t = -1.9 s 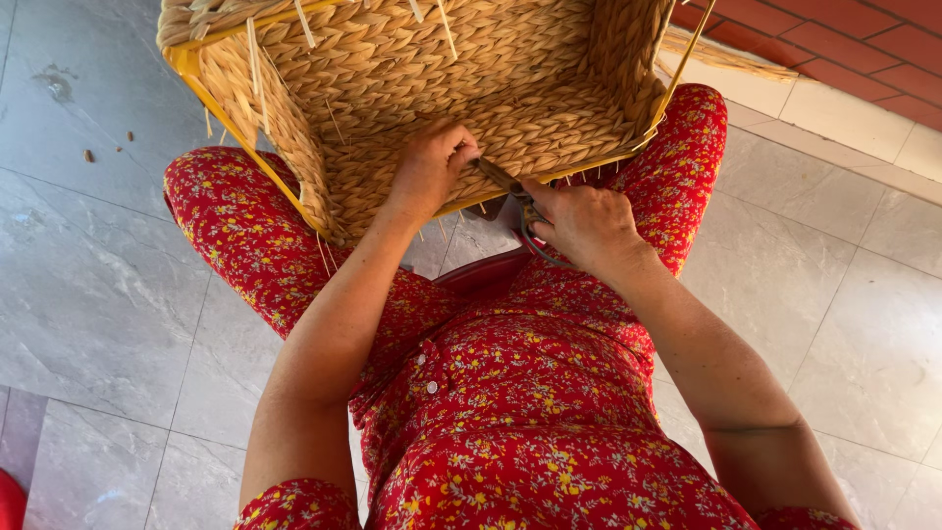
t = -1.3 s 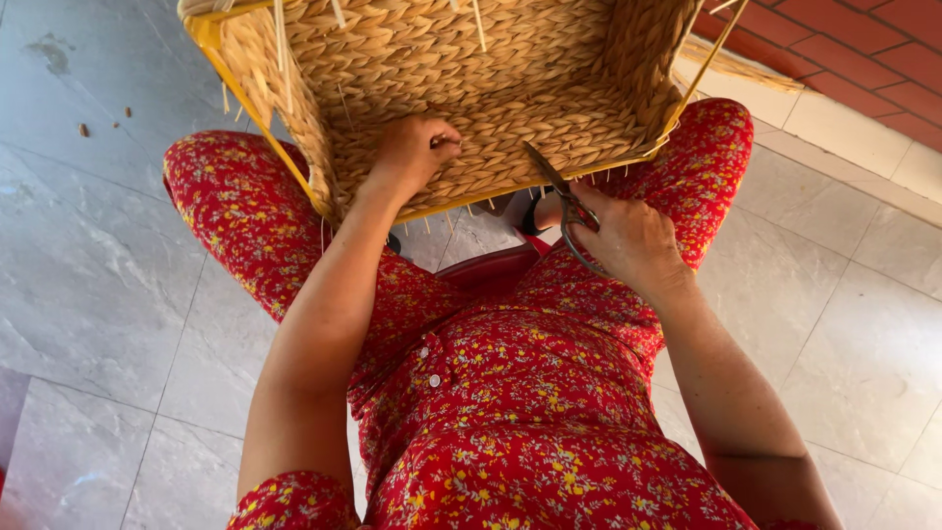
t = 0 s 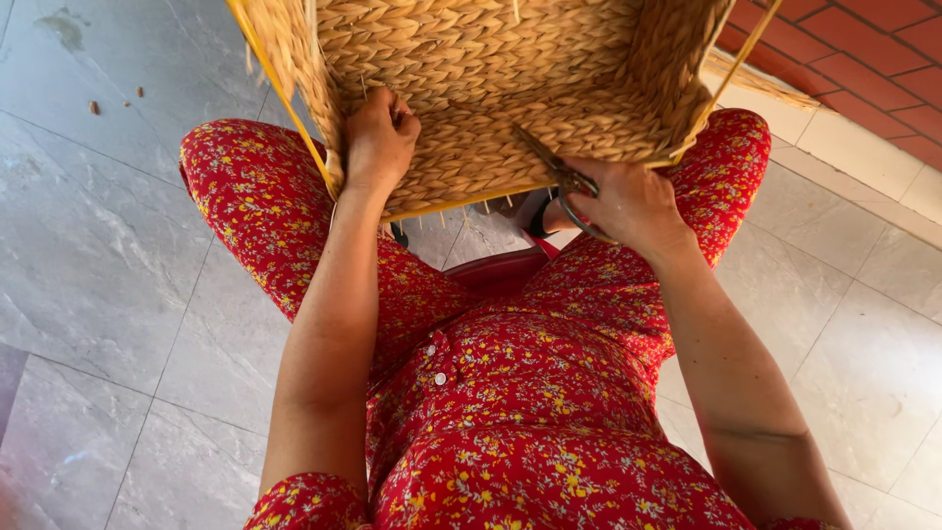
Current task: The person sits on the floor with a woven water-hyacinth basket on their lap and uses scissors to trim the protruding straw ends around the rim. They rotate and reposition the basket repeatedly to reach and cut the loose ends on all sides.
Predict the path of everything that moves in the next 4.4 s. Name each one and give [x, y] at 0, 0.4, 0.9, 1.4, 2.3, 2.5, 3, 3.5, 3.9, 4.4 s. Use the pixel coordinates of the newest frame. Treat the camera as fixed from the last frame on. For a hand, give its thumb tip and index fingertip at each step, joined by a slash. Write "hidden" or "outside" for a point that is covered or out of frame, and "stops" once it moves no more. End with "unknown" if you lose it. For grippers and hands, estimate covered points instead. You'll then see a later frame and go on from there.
woven water-hyacinth basket: [478, 59] [486, 64] [482, 64] [481, 66] [494, 67] stops
metal scissors: [561, 172] [557, 186] [513, 144] [505, 146] [470, 189] [467, 191] [484, 183] [440, 183] [484, 173] [497, 153]
left hand: [406, 115]/[400, 110] [453, 118]/[446, 106] [452, 107]/[439, 106] [435, 78]/[426, 85] [419, 144]/[417, 143] [416, 139]/[410, 127] [401, 132]/[402, 131] [394, 129]/[395, 124] [397, 101]/[399, 104] [409, 115]/[411, 115]
right hand: [563, 199]/[561, 158] [565, 215]/[566, 176] [524, 175]/[519, 130] [514, 172]/[509, 131] [486, 225]/[471, 179] [485, 224]/[467, 180] [494, 222]/[484, 168] [448, 218]/[436, 172] [497, 197]/[488, 161] [516, 185]/[505, 142]

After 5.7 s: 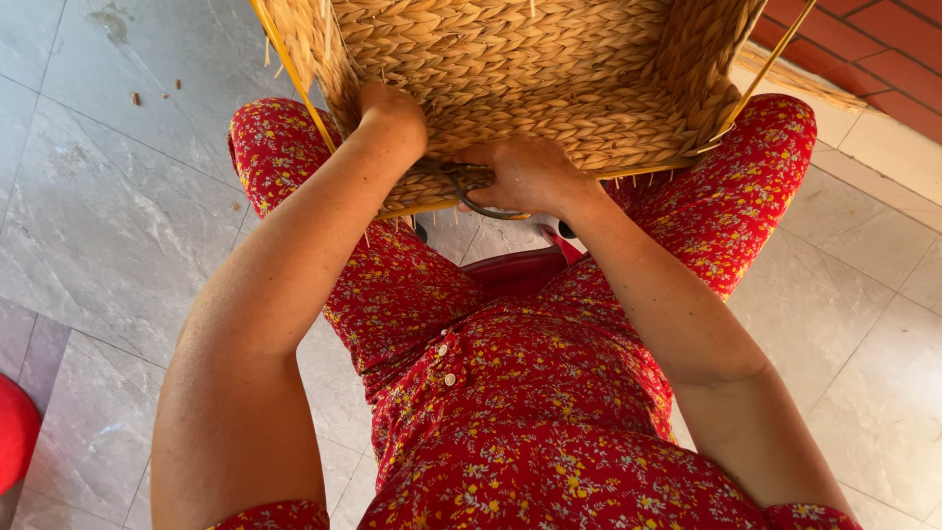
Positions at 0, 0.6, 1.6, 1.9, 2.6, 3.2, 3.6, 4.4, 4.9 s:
metal scissors: [456, 177] [447, 180] [487, 210] [472, 210] [466, 221] [584, 209] [591, 211] [544, 220] [506, 209]
left hand: [400, 130]/[398, 125] [396, 130]/[396, 124] [390, 201]/[397, 182] [389, 196]/[401, 175] [390, 209]/[393, 181] [382, 175]/[378, 165] [344, 179]/[345, 157] [445, 172]/[439, 168] [445, 169]/[441, 163]
right hand: [470, 207]/[457, 160] [461, 205]/[445, 166] [509, 246]/[480, 200] [495, 244]/[470, 201] [490, 247]/[459, 209] [593, 241]/[588, 193] [598, 248]/[597, 198] [565, 257]/[550, 208] [524, 241]/[507, 197]

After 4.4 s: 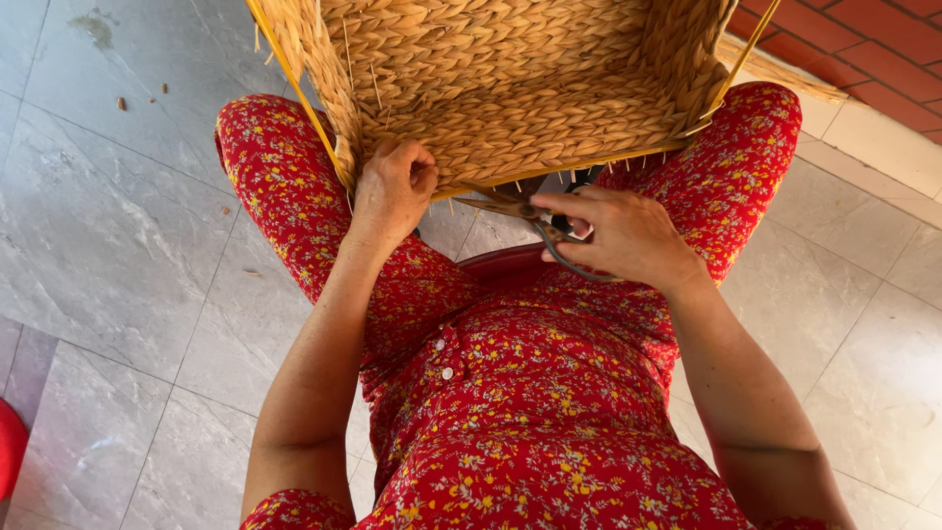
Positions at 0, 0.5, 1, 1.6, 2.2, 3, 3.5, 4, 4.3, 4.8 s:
woven water-hyacinth basket: [497, 52] [497, 49] [497, 49] [485, 47] [487, 37] [489, 57] [476, 59] [455, 67] [460, 69] [459, 76]
metal scissors: [530, 213] [491, 204] [589, 200] [680, 189] [720, 182] [651, 158] [658, 170] [651, 140] [644, 135] [629, 126]
left hand: [429, 170]/[424, 166] [429, 166]/[424, 160] [497, 245]/[505, 205] [534, 182]/[549, 125] [531, 157]/[542, 120] [532, 211]/[560, 142] [593, 79]/[594, 81] [590, 88]/[593, 88] [601, 85]/[598, 85] [601, 87]/[599, 90]
right hand: [553, 250]/[537, 201] [511, 237]/[492, 193] [594, 235]/[599, 184] [660, 221]/[682, 172] [697, 212]/[720, 169] [652, 148]/[653, 128] [649, 163]/[654, 145] [635, 206]/[664, 149] [630, 180]/[663, 137] [631, 167]/[644, 144]

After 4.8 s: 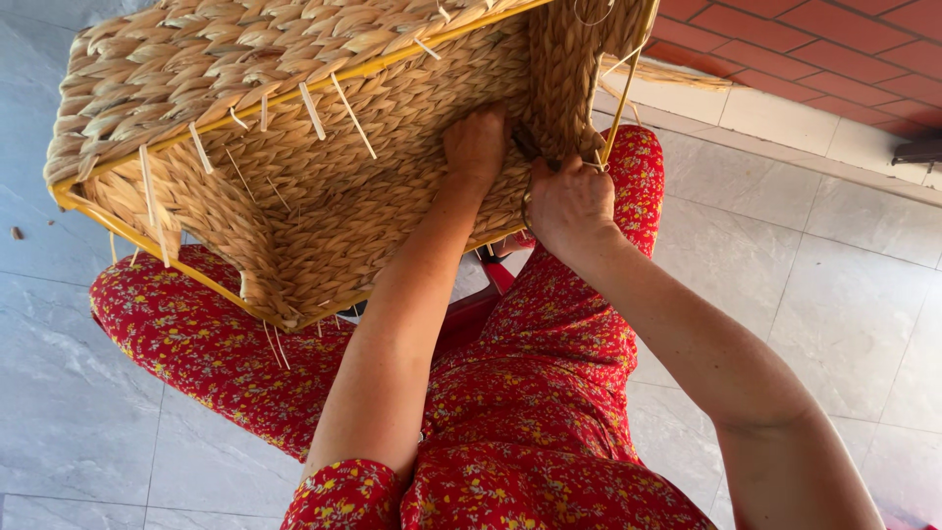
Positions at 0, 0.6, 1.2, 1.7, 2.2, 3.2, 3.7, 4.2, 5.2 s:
woven water-hyacinth basket: [365, 140] [359, 137] [358, 137] [357, 140] [360, 139] [381, 112] [389, 96] [347, 103] [378, 157]
metal scissors: [533, 159] [548, 187] [528, 169] [535, 170] [523, 165] [531, 174] [527, 168] [564, 230] [477, 240]
left hand: [504, 121]/[502, 123] [504, 128]/[503, 124] [498, 132]/[500, 130] [500, 139]/[501, 135] [497, 133]/[497, 131] [449, 260]/[449, 244] [401, 220]/[405, 205] [318, 206]/[315, 193] [257, 178]/[172, 122]
right hand: [542, 198]/[551, 172] [540, 208]/[555, 166] [527, 204]/[535, 174] [546, 212]/[554, 181] [538, 193]/[537, 179] [533, 216]/[541, 167] [531, 210]/[539, 165] [585, 277]/[581, 227] [498, 289]/[495, 233]

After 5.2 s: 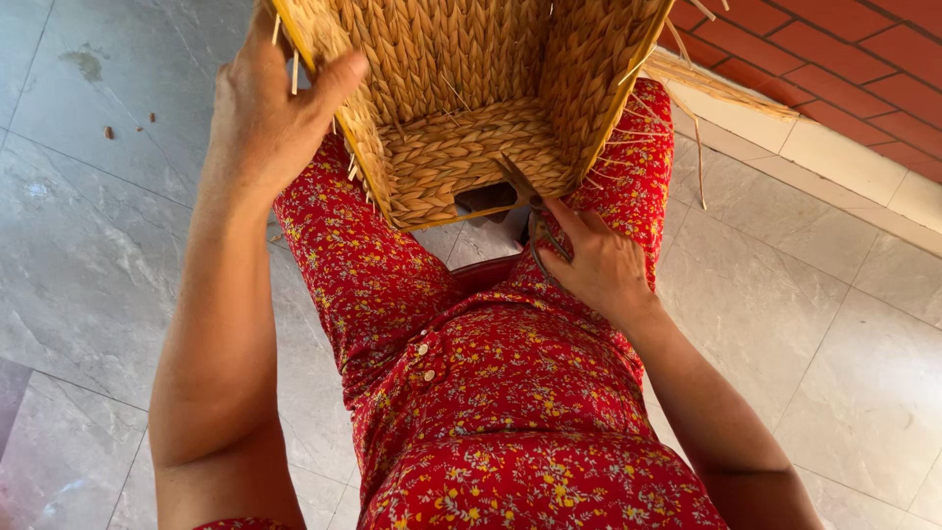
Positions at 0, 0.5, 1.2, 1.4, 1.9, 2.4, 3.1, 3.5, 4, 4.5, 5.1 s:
woven water-hyacinth basket: [468, 77] [461, 71] [439, 68] [441, 68] [439, 71] [438, 65] [445, 66] [443, 68] [436, 70] [436, 71] [443, 75]
metal scissors: [533, 200] [517, 172] [511, 159] [510, 158] [509, 165] [541, 176] [522, 162] [516, 185] [540, 197] [544, 172] [534, 164]
left hand: [368, 51]/outside [471, 122]/[487, 96] [454, 119]/[463, 100] [458, 113]/[467, 98] [456, 102]/[461, 96] [479, 129]/[478, 126] [479, 122]/[487, 120] [472, 120]/[485, 99] [514, 131]/[511, 127] [509, 123]/[502, 118] [489, 80]/[483, 72]
right hand: [543, 252]/[551, 196] [514, 214]/[528, 158] [502, 199]/[520, 149] [502, 195]/[518, 149] [510, 209]/[521, 163] [536, 234]/[555, 178] [515, 200]/[534, 154] [521, 230]/[530, 184] [538, 250]/[551, 203] [533, 226]/[558, 174] [531, 213]/[548, 170]

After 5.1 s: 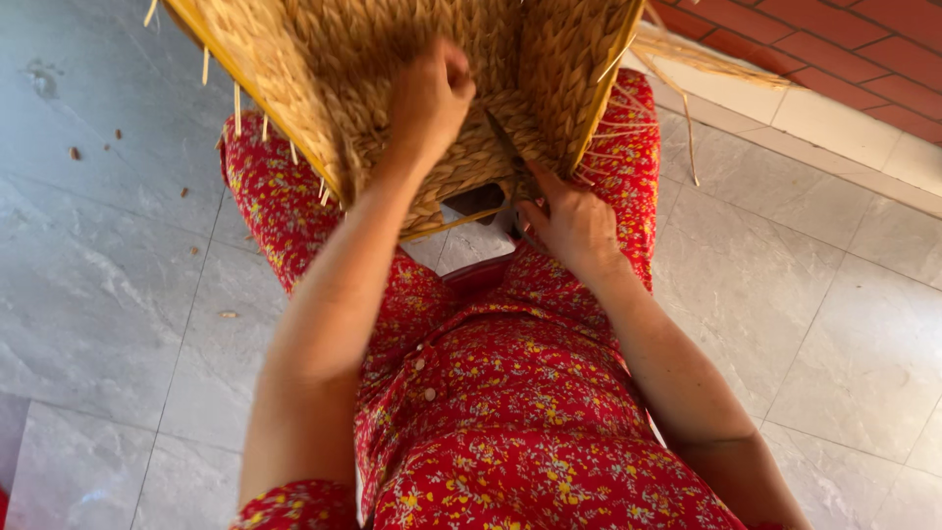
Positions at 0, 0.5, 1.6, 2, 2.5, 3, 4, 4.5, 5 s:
woven water-hyacinth basket: [419, 77] [430, 80] [384, 21] [361, 11] outside outside outside [506, 126] [533, 153]
metal scissors: [521, 166] [505, 184] [642, 177] [629, 162] [535, 132] [489, 120] [489, 120] hidden hidden
left hand: [468, 73]/[462, 65] [440, 113]/[436, 96] [460, 190]/[454, 181] [388, 125]/[377, 114] outside [116, 216]/[120, 181] [133, 119]/[165, 78] [168, 224]/[194, 165] [244, 276]/[145, 203]
right hand: [522, 209]/[535, 163] [524, 223]/[527, 175] [610, 191]/[644, 146] [604, 185]/[632, 142] [543, 152]/[558, 107] outside outside outside [838, 50]/[747, 11]

